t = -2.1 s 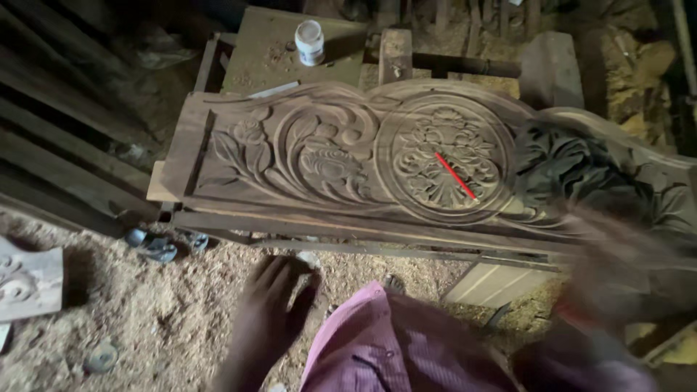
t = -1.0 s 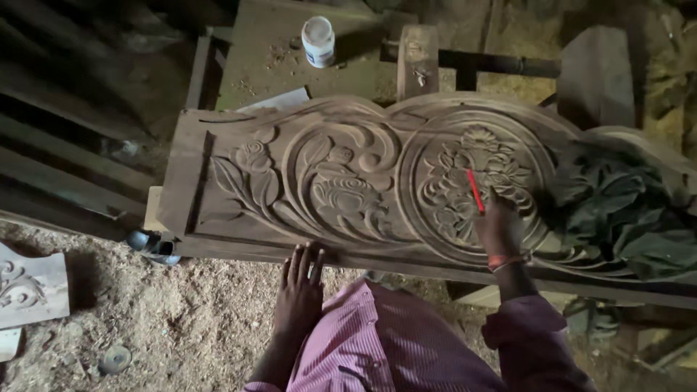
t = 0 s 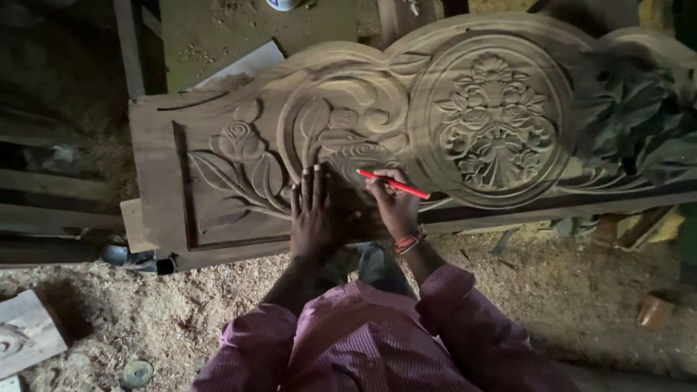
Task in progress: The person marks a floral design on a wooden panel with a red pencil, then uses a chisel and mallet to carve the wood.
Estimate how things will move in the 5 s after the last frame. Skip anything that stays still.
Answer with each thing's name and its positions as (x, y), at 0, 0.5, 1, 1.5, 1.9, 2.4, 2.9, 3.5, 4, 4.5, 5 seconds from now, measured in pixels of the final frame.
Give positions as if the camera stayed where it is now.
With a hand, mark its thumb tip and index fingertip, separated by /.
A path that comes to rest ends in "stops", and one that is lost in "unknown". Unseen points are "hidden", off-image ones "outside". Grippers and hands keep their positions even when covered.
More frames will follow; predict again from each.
red pencil: (393, 184) (390, 183) (389, 184) (384, 185) (390, 186) (404, 186) (406, 190) (391, 181) (406, 166) (364, 177) (313, 205)
left hand: (359, 212)/(328, 170) (360, 234)/(340, 186) (348, 233)/(339, 191) (351, 234)/(339, 190) (348, 232)/(339, 189) (341, 229)/(339, 188) (341, 230)/(339, 188) (343, 233)/(340, 190) (364, 235)/(336, 189) (375, 192)/(360, 176) (315, 195)/(318, 197)
right hand: (374, 178)/(375, 174) (373, 179)/(375, 174) (371, 179)/(372, 176) (366, 179)/(366, 172) (374, 180)/(374, 173) (386, 179)/(387, 175) (387, 185)/(388, 182) (372, 179)/(373, 177) (388, 164)/(383, 162) (379, 179)/(381, 175) (382, 142)/(383, 137)

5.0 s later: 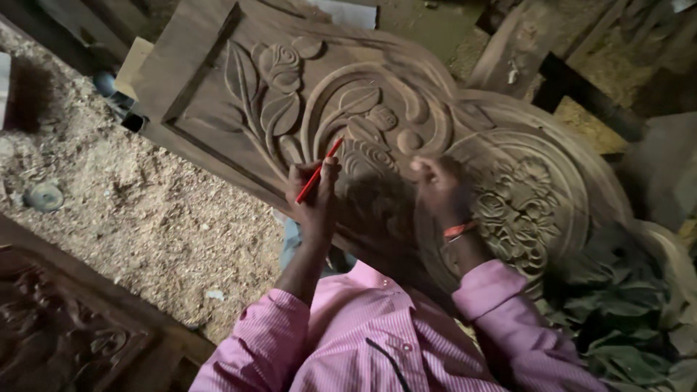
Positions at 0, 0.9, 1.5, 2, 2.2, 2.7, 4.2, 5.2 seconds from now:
red pencil: (319, 171) (325, 176) (327, 189) (327, 199) (312, 170) (316, 164) (328, 190) (371, 124)
left hand: (326, 164)/(324, 167) (335, 162)/(330, 164) (338, 176)/(330, 175) (332, 177)/(331, 179) (320, 159)/(320, 161) (325, 155)/(323, 149) (338, 176)/(332, 172) (362, 197)/(346, 175)
right hand: (414, 164)/(416, 161) (386, 134)/(387, 132) (386, 130)/(388, 129) (385, 129)/(388, 128) (385, 129)/(388, 127) (384, 127)/(387, 126) (362, 161)/(352, 149) (342, 134)/(340, 132)

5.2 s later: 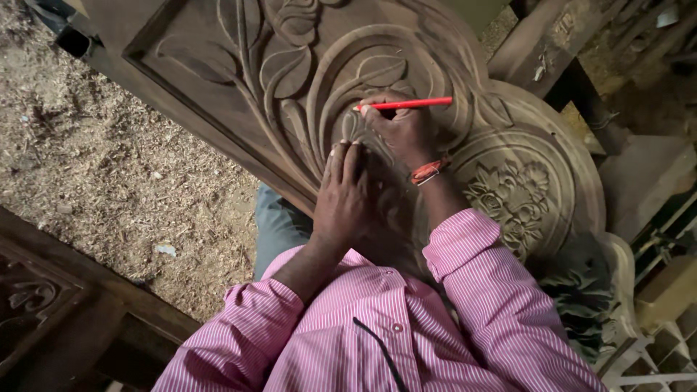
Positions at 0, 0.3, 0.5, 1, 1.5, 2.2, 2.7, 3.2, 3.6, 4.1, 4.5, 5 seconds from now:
red pencil: (403, 105) (406, 101) (410, 102) (413, 112) (408, 121) (409, 108) (423, 120) (417, 120) (416, 121) (427, 126) stops
left hand: (380, 187)/(365, 158) (381, 188)/(367, 158) (381, 188)/(368, 159) (375, 188)/(372, 165) (372, 191)/(371, 158) (375, 193)/(371, 164) (369, 193)/(369, 163) stops
right hand: (368, 110)/(365, 107) (369, 110)/(369, 107) (371, 113)/(369, 110) (375, 116)/(373, 113) (370, 127)/(371, 122) (374, 113)/(372, 110) (383, 117)/(381, 116) (379, 121)/(378, 119) (380, 121)/(378, 117) (391, 124)/(391, 120) (387, 125)/(386, 124) (389, 119)/(387, 116)

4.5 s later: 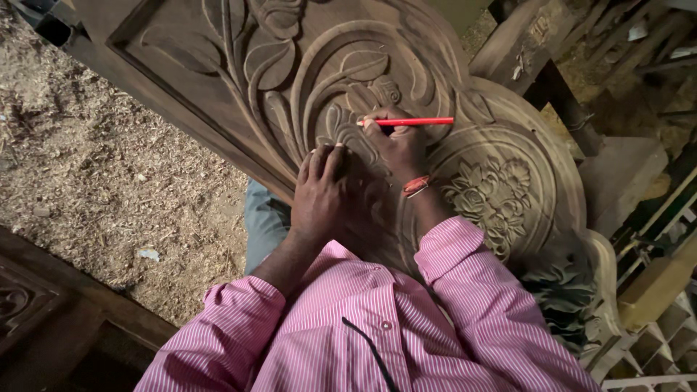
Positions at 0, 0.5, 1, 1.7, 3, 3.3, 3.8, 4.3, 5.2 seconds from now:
red pencil: (405, 122) (410, 119) (392, 122) (385, 119) (409, 122) (412, 127) (419, 138) (418, 141) (421, 146)
right hand: (369, 122)/(368, 121) (370, 116)/(369, 113) (357, 125)/(355, 121) (350, 127)/(348, 124) (372, 126)/(370, 125) (375, 131)/(374, 130) (383, 139)/(380, 137) (383, 142)/(380, 139) (386, 151)/(385, 148)

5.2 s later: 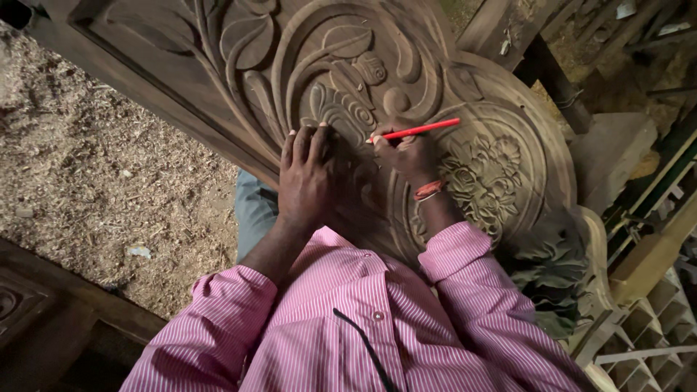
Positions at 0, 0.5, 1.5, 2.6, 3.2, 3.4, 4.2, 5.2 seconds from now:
red pencil: (414, 131) (391, 111) (410, 138) (387, 114) (384, 111) (377, 113) (369, 95) (386, 133)
left hand: (339, 170)/(337, 140) (341, 173)/(341, 145) (339, 168)/(338, 138) (340, 173)/(343, 153) (341, 173)/(342, 152) (342, 173)/(342, 153) (347, 164)/(346, 142) (333, 228)/(348, 159)
right hand: (378, 137)/(377, 134) (354, 115)/(353, 108) (374, 139)/(373, 137) (350, 116)/(351, 109) (346, 111)/(344, 106) (342, 119)/(338, 114) (342, 117)/(340, 106) (353, 122)/(351, 121)

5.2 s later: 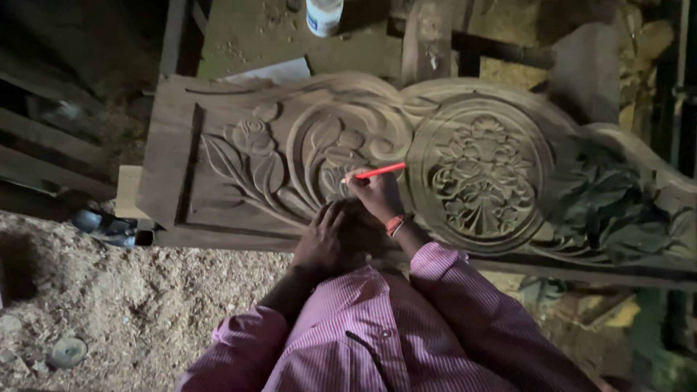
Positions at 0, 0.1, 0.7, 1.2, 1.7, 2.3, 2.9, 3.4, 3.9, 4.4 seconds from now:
red pencil: (376, 172) (373, 175) (370, 175) (356, 174) (366, 167) (364, 195) (383, 196) (400, 183) (381, 167) (356, 150)
left hand: (367, 256)/(352, 205) (365, 256)/(353, 208) (362, 252)/(358, 211) (363, 252)/(359, 212) (362, 253)/(358, 210) (360, 254)/(358, 216) (350, 248)/(348, 226) (361, 248)/(354, 226) (368, 245)/(356, 208) (376, 208)/(357, 190)
right hand: (348, 179)/(349, 178) (347, 180)/(348, 179) (346, 183)/(344, 182) (334, 188)/(333, 186) (342, 182)/(340, 179) (336, 193)/(336, 189) (359, 200)/(359, 194) (367, 187)/(364, 184) (353, 181)/(353, 177) (339, 168)/(337, 167)

